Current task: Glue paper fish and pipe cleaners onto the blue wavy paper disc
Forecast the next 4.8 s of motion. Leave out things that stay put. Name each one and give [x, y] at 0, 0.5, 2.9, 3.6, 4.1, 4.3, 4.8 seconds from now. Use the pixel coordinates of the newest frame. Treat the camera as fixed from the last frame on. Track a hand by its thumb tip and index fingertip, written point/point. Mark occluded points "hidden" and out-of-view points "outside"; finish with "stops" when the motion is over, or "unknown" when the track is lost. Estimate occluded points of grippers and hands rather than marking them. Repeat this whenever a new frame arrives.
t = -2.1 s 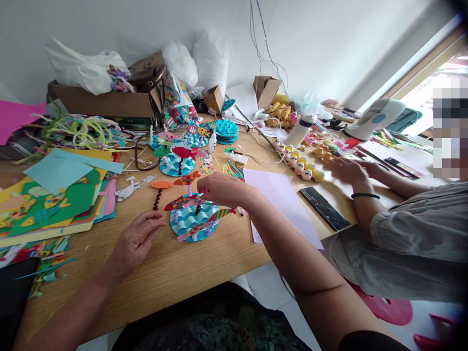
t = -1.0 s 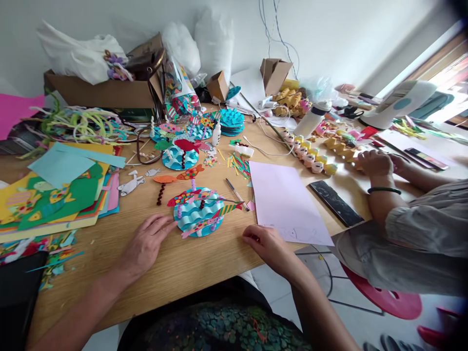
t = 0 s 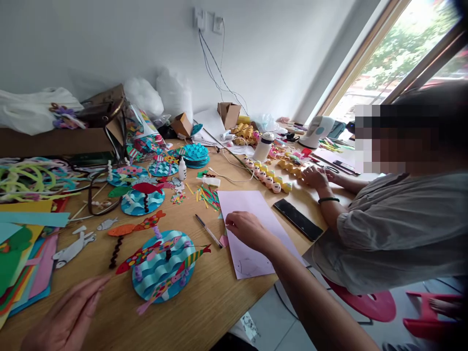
wooden skewer: [82, 208] hidden [260, 202] [191, 233] [188, 241] [187, 241] [188, 246]
left hand: [89, 303]/[104, 274] [64, 258]/[73, 249] unknown
right hand: [231, 225]/[228, 229] [218, 227]/[218, 233] [219, 239]/[211, 245] [164, 259]/[163, 264] [160, 259]/[160, 261] [159, 259]/[161, 263] [170, 259]/[168, 264]

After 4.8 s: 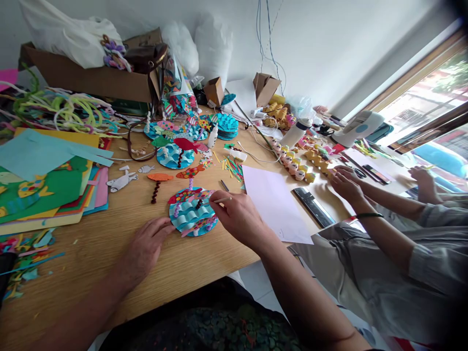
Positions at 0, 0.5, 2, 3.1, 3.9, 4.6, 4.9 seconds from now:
wooden skewer: [223, 199] [222, 199] [239, 179] [241, 227] [236, 227] stops
left hand: [157, 236]/[176, 228] [158, 236]/[176, 229] [156, 209]/[168, 204] [166, 233]/[157, 218] [175, 230]/[163, 217] [169, 220]/[160, 207] [165, 226]/[159, 220]
right hand: [213, 202]/[209, 207] [211, 203]/[208, 207] [240, 177]/[238, 180] [250, 239]/[234, 233] [247, 219]/[236, 215] [254, 190]/[246, 185] [250, 162]/[247, 156]

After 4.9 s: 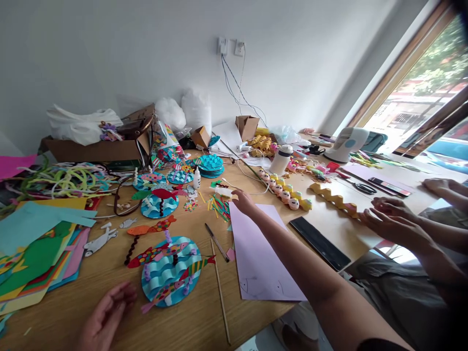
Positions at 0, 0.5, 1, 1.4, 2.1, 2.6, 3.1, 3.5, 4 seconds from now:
green paper fish with dark pipe cleaner: [217, 183] [217, 183] [217, 183] [215, 182] [215, 170] [167, 233] [95, 298] [63, 277] [101, 243]
right hand: [234, 200]/[230, 194] [226, 191]/[225, 190] [223, 188]/[226, 187] [224, 188]/[226, 189] [222, 179]/[221, 180] [181, 275]/[189, 277] outside outside outside/[194, 349]

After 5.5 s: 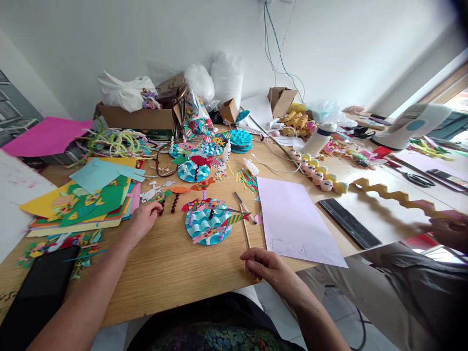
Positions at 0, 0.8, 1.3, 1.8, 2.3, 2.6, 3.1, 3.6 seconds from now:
green paper fish with dark pipe cleaner: [162, 197] [161, 196] [172, 200] stops
left hand: [157, 210]/[162, 211] [161, 210]/[161, 205] [158, 210]/[162, 211] [153, 204]/[153, 201] [174, 233]/[173, 219] [177, 230]/[176, 217] [180, 235]/[179, 226] [179, 242]/[181, 229]
right hand: [245, 261]/[240, 262] [247, 262]/[242, 262] [248, 262]/[244, 263] [252, 260]/[248, 259] [251, 243]/[245, 235] [249, 234]/[243, 225] [264, 181]/[261, 177] [252, 172]/[255, 171]

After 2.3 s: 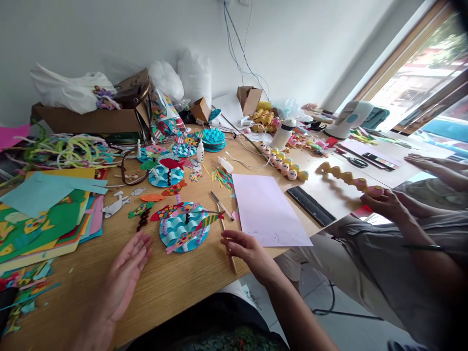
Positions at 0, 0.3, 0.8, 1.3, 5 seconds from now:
white glue bottle: [226, 165] [226, 165] [226, 165] [225, 163] [203, 192]
thin white cable: [252, 169] [252, 169] [252, 169] [252, 169] [280, 167]
left hand: [144, 248]/[144, 232] [147, 243]/[147, 229] [152, 249]/[153, 238] [155, 255]/[156, 241] unknown
right hand: [227, 242]/[222, 235] [224, 234]/[219, 225] [238, 179]/[235, 175] [226, 170]/[230, 169] [278, 167]/[280, 165]

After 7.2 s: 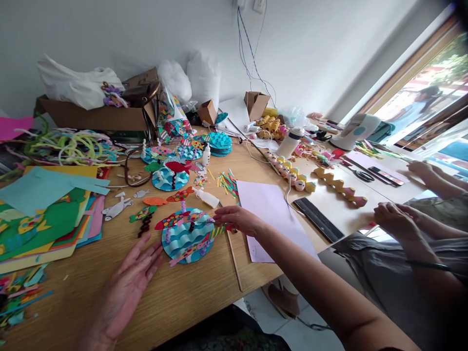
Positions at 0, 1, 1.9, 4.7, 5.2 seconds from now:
blue wavy paper disc with fish: [188, 235] [189, 234] [216, 208] [241, 164] [239, 164]
left hand: [152, 251]/[151, 234] [151, 249]/[153, 233] [186, 216]/[185, 200] unknown
right hand: [218, 219]/[215, 214] [218, 223]/[214, 216] [243, 200]/[239, 196] [255, 164]/[255, 163] unknown

